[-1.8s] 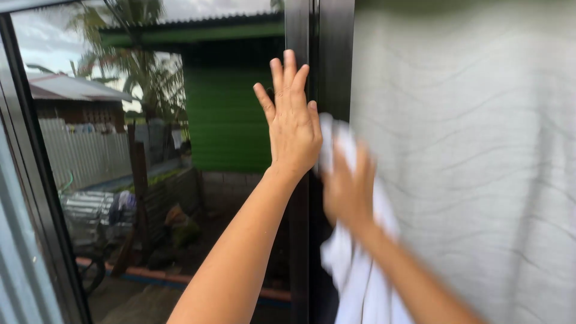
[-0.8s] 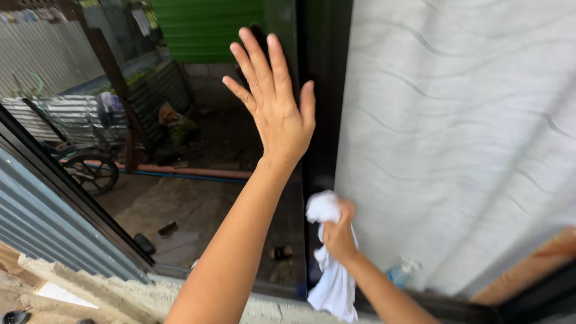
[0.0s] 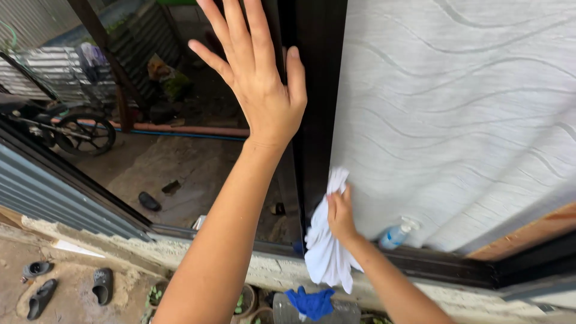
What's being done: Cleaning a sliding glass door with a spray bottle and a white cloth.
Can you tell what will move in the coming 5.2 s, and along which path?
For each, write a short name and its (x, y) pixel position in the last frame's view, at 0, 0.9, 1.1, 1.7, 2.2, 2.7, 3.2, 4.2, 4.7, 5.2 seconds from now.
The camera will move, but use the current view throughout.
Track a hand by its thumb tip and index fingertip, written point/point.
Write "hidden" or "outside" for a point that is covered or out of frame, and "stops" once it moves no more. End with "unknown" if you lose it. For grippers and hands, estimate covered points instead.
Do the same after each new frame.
white cloth: (326, 241) (332, 247) (330, 249) (359, 258) (360, 238) (357, 248) (329, 245) (401, 249) (510, 235) outside
clear spray bottle with blue and pink label: (396, 235) (396, 235) (396, 235) (396, 235) (396, 229) (396, 223) (359, 188) (493, 234) outside outside
dark-framed sliding glass door panel: (317, 126) (317, 126) (317, 126) (317, 126) (317, 126) (317, 126) (323, 62) (448, 47) (471, 5) outside
left hand: (290, 51)/outside (306, 173)/(291, 150) (309, 182)/(295, 160) (316, 267)/(329, 248) (363, 219)/(362, 207) (384, 210)/(376, 198) (368, 156)/(343, 138) (508, 174)/(469, 123) outside outside
right hand: (328, 195)/(328, 185) (320, 249)/(318, 241) (321, 247)/(319, 240) (324, 255)/(324, 243) (398, 217)/(401, 210) (395, 210)/(400, 205) (336, 91)/(344, 72) outside outside outside

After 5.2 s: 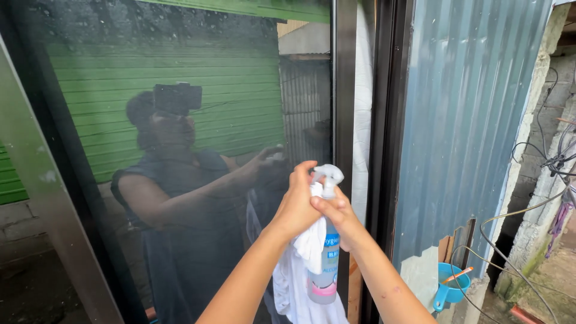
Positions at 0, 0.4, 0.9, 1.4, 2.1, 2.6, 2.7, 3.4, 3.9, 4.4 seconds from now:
white cloth: (299, 265) (281, 247) (294, 254) (298, 249) (287, 255) (248, 240) (239, 222) (178, 249) (243, 315) outside
clear spray bottle with blue and pink label: (325, 243) (357, 185) (334, 180) (329, 177) (319, 170) (311, 120) (292, 110) (270, 179) (315, 259) (326, 297)
left hand: (338, 201)/(309, 163) (302, 173)/(296, 153) (333, 189)/(323, 175) (343, 203)/(328, 183) (334, 194)/(318, 171) (245, 166)/(241, 164) (233, 139)/(230, 143) (166, 164)/(147, 137) (228, 245)/(225, 221) (256, 282)/(255, 264)
right hand: (317, 197)/(314, 176) (343, 146)/(346, 133) (328, 127)/(328, 122) (311, 129)/(317, 128) (296, 130)/(304, 115) (292, 75)/(294, 71) (268, 60)/(268, 55) (247, 141)/(257, 130) (302, 226)/(305, 212) (315, 267)/(317, 257)

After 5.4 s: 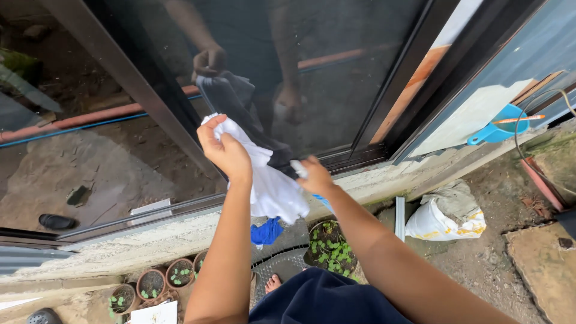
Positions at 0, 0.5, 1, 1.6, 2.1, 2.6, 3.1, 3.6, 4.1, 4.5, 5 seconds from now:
white cloth: (265, 180) (274, 179) (310, 168) (359, 157) (384, 159) (382, 155) (378, 157) (374, 157) (373, 158) (375, 158) (378, 156)
clear spray bottle with blue and pink label: (315, 189) (348, 197) (381, 148) (385, 139) (398, 143) (400, 148) (395, 138) (395, 144) (389, 138) (396, 143) (397, 145)
left hand: (225, 139)/(225, 121) (260, 142)/(267, 126) (299, 136)/(309, 119) (367, 129)/(379, 101) (390, 130)/(397, 99) (387, 133)/(394, 102) (383, 135)/(390, 104) (379, 136)/(386, 106) stops
right hand: (298, 181)/(299, 164) (342, 158)/(353, 148) (393, 126)/(400, 116) (394, 129)/(407, 120) (395, 146)/(395, 132) (407, 141)/(404, 130) (409, 129)/(409, 127) (409, 139)/(403, 130) (408, 132)/(408, 129) (404, 133)/(413, 132) (398, 142)/(409, 140)

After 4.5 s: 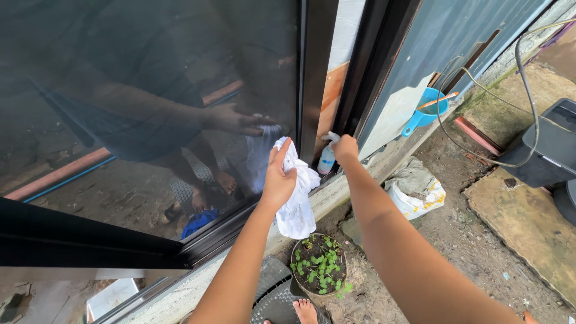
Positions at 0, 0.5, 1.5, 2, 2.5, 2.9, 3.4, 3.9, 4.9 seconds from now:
left hand: (293, 170)/(288, 139) (296, 170)/(292, 139) (296, 172)/(294, 141) (300, 172)/(298, 141) (298, 172)/(296, 142) (295, 176)/(294, 146) (296, 175)/(295, 144) (294, 175)/(293, 144) (300, 170)/(300, 142)
right hand: (332, 146)/(340, 142) (329, 156)/(339, 150) (335, 134)/(327, 129) (334, 144)/(325, 136) (337, 146)/(329, 139) (334, 137)/(333, 134) (337, 141)/(336, 133) (333, 132)/(331, 126) (325, 138)/(334, 139)

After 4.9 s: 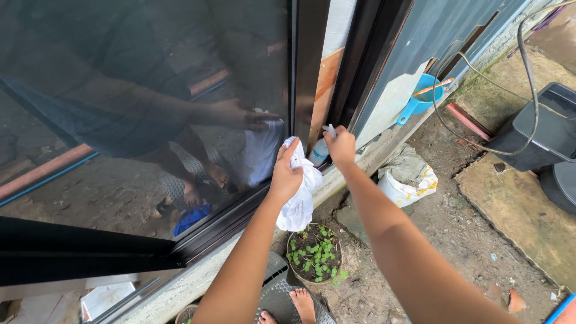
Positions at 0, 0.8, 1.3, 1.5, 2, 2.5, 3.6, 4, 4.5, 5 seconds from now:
white cloth: (298, 191) (302, 191) (312, 167) (330, 170) (299, 32) outside outside outside outside outside
clear spray bottle with blue and pink label: (320, 149) (340, 86) (339, 100) (344, 122) (370, 255) hidden hidden hidden hidden hidden
left hand: (297, 169)/(297, 139) (300, 164)/(299, 134) (320, 118)/(320, 74) (341, 77)/(350, 10) unknown
right hand: (323, 133)/(332, 135) (352, 49)/(362, 47) (336, 66)/(340, 66) (350, 91)/(339, 58) unknown

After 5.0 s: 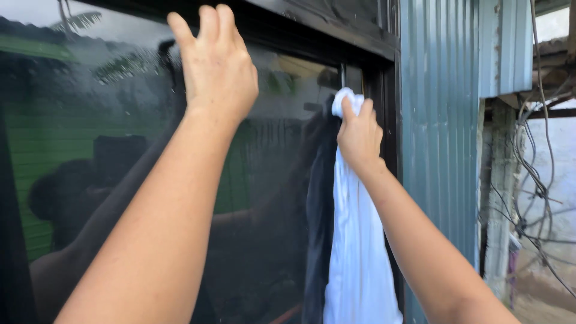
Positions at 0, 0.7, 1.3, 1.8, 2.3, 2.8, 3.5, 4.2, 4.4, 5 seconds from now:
white cloth: (357, 225) (360, 203) (358, 217) (345, 253) (342, 227) (295, 256) (301, 308) (275, 297) outside (211, 300)
left hand: (246, 60)/(218, 17) (240, 54)/(221, 7) (237, 52)/(239, 38) (235, 40)/(256, 14) (247, 61)/(269, 38) (172, 33)/(161, 36) (141, 48)/(168, 1) (161, 43)/(163, 7) (134, 52)/(127, 11) (25, 55)/(57, 22)
right hand: (344, 119)/(342, 98) (365, 85)/(369, 79) (352, 111)/(353, 99) (292, 216)/(286, 208) (268, 102)/(256, 89) (270, 139)/(286, 115) (239, 255)/(238, 238) (126, 232)/(112, 210) outside (89, 151)/(47, 141)

